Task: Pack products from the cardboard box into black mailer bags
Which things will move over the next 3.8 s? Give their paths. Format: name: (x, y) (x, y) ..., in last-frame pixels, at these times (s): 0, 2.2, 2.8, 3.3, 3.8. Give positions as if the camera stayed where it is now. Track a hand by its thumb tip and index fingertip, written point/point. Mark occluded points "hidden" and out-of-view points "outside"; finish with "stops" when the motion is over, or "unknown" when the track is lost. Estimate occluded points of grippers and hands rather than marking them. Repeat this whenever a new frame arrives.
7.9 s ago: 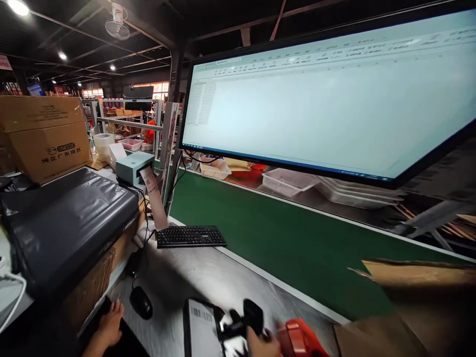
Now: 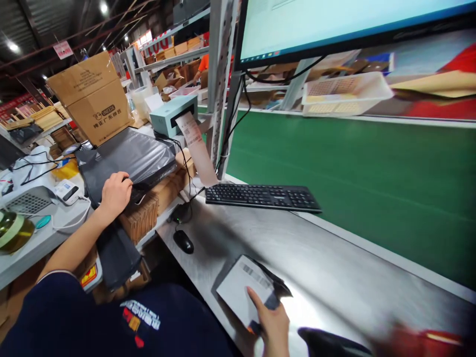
black plastic mailer bag: (128, 162) (290, 259) (264, 267) (255, 266) (255, 268)
left hand: (131, 185)/(133, 187) (212, 263)/(228, 256) (202, 258)/(212, 248) (198, 265)/(197, 257) (199, 266)/(191, 264)

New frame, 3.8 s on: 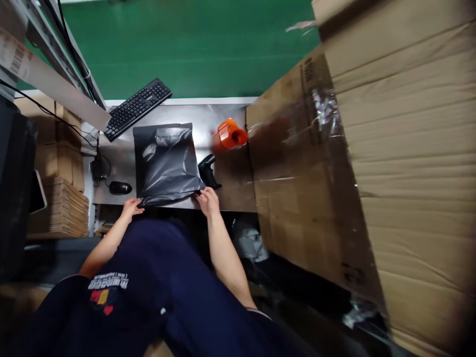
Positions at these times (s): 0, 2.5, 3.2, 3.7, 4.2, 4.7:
left hand: (144, 198)/(139, 202) (135, 200)/(145, 191) (136, 202)/(148, 192) (133, 180)/(134, 190) (137, 160)/(139, 166) (155, 165)/(150, 154)

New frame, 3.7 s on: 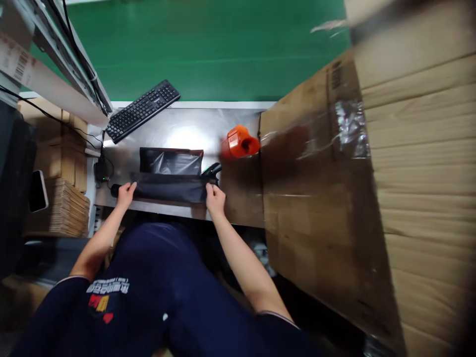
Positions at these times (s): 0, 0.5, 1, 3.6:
black plastic mailer bag: (170, 177) (170, 169) (172, 168) (191, 172)
left hand: (134, 183)/(134, 193) (140, 163)/(141, 168) (157, 169)/(153, 157) outside
right hand: (208, 183)/(206, 195) (202, 164)/(204, 168) (186, 165)/(191, 156) unknown

